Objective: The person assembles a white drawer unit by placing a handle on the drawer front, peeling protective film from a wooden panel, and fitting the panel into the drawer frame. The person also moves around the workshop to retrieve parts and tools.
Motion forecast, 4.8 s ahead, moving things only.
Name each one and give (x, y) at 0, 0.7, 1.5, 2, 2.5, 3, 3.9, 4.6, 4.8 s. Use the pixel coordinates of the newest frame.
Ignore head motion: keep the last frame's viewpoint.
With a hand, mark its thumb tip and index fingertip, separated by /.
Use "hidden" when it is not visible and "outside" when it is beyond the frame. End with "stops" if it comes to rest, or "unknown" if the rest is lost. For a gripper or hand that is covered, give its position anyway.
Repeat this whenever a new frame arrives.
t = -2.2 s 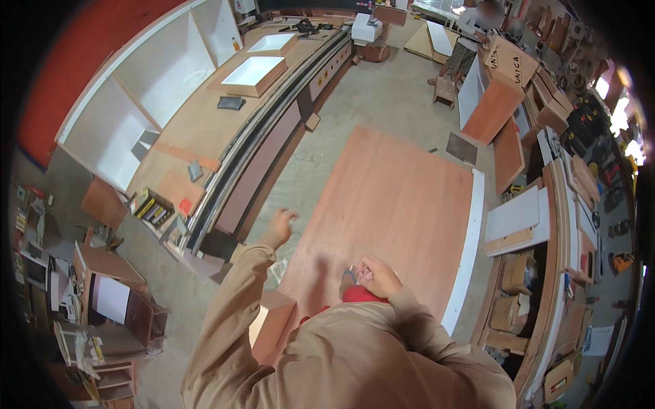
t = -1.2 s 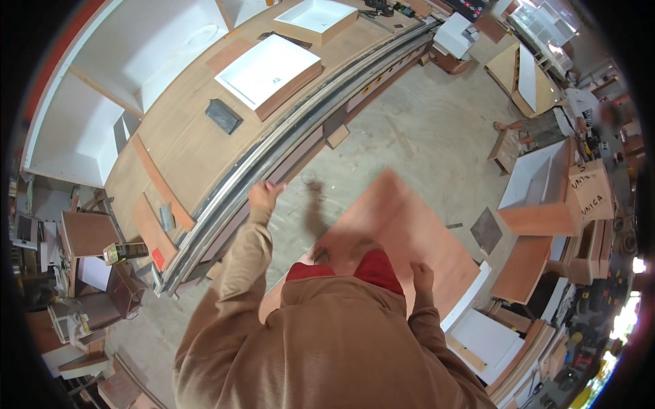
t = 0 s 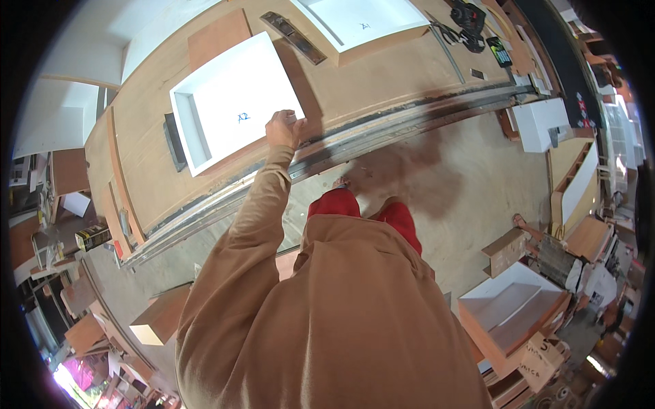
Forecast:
white wooden drawer marked A1: (358, 18) (358, 18) (358, 13) (367, 31) (385, 50) (382, 51) (376, 57) (381, 51) (381, 51)
left hand: (303, 119)/(291, 113) (293, 122)/(278, 125) (380, 47)/(370, 28) (386, 66)/(382, 59) (392, 103)/(389, 94) (406, 90)/(390, 77) (349, 113)/(346, 114) (145, 232)/(140, 236) (135, 220)/(121, 224)
right hand: (421, 265)/(420, 266) (451, 182)/(449, 184) (469, 158)/(466, 161) (473, 187)/(472, 192) (445, 78)/(444, 73) (443, 74)/(442, 72) (451, 83)/(449, 80) (426, 193)/(426, 197) (422, 233)/(422, 234)

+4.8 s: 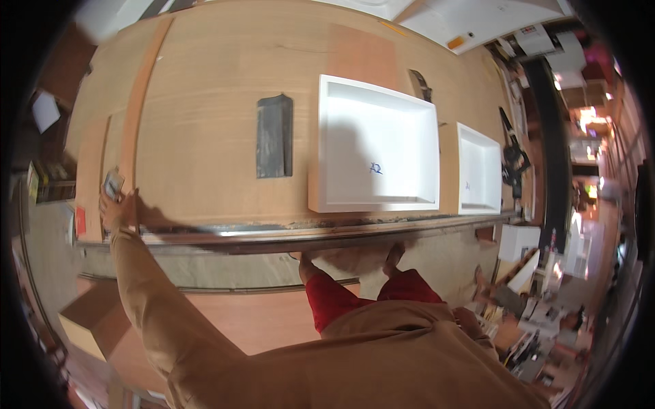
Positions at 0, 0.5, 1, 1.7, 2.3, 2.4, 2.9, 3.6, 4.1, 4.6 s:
white wooden drawer marked A1: (476, 170) (476, 170) (476, 170) (476, 170) (474, 178) (472, 175) (468, 183) (473, 184) (471, 182) (470, 176)
sanding block: (113, 185) (106, 185) (152, 234) (508, 279) (512, 239) (514, 228) (507, 212) (507, 190) (505, 177) (507, 155)
left hand: (130, 189)/(106, 182) (120, 189)/(101, 188) (166, 217)/(135, 221) (501, 248)/(498, 235) (486, 178)/(479, 171) (480, 176)/(476, 165) (474, 182)/(473, 168) (477, 182)/(479, 169) (477, 185)/(477, 171) (477, 188)/(477, 173)
right hand: (451, 314)/(448, 314) (431, 325)/(430, 322) (452, 305)/(456, 299) (498, 279)/(494, 270) (513, 239)/(504, 229) (516, 226)/(505, 216) (510, 216)/(497, 204) (506, 182)/(499, 176) (502, 171)/(495, 166) (505, 151)/(495, 148)

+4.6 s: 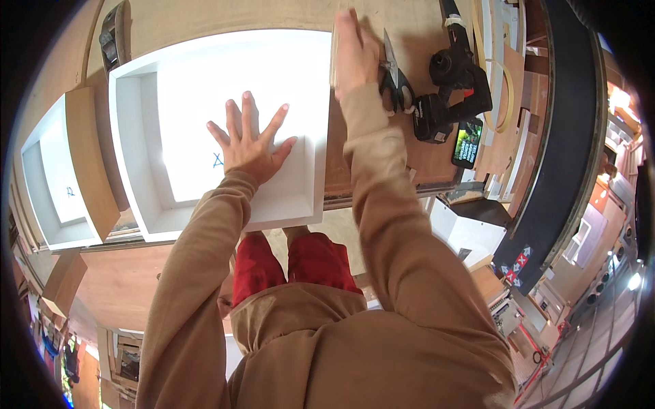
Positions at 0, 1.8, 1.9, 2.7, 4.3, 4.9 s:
white wooden drawer marked A1: (223, 133) (256, 147) (256, 147) (235, 139) (221, 141) (214, 143)
sanding block: (339, 53) (332, 276) (329, 276) (328, 225) (342, 135) (309, 127)
left hand: (289, 142)/(284, 109) (281, 140)/(261, 123) (293, 148)/(273, 136) (314, 24)/(288, 9) (275, 13)/outside (273, 132)/(271, 103)
right hand: (339, 41)/(338, 38) (334, 268)/(330, 250) (334, 268)/(327, 252) (309, 237)/(337, 206) (366, 99)/(362, 73) (297, 136)/(323, 90)

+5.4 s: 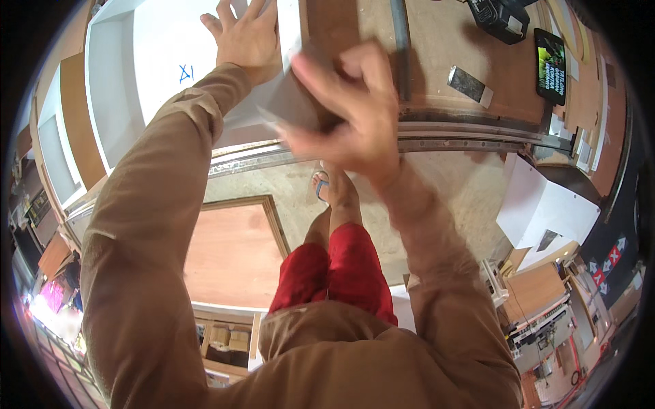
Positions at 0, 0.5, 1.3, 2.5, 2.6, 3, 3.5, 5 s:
white wooden drawer marked A1: (194, 66) (189, 61) (189, 63) (193, 36) (186, 40) (186, 38) (191, 36) outside
sanding block: (302, 97) (299, 89) (271, 48) hidden outside outside (308, 130) (530, 82)
left hand: (278, 34)/outside (263, 36)/(268, 10) (263, 36)/(265, 10) (271, 48)/(289, 2) (270, 51)/(281, 8) (288, 50)/(280, 2) (274, 43)/(280, 8) unknown
right hand: (289, 130)/(296, 67) (291, 122)/(300, 61) (269, 76)/(276, 10) unknown

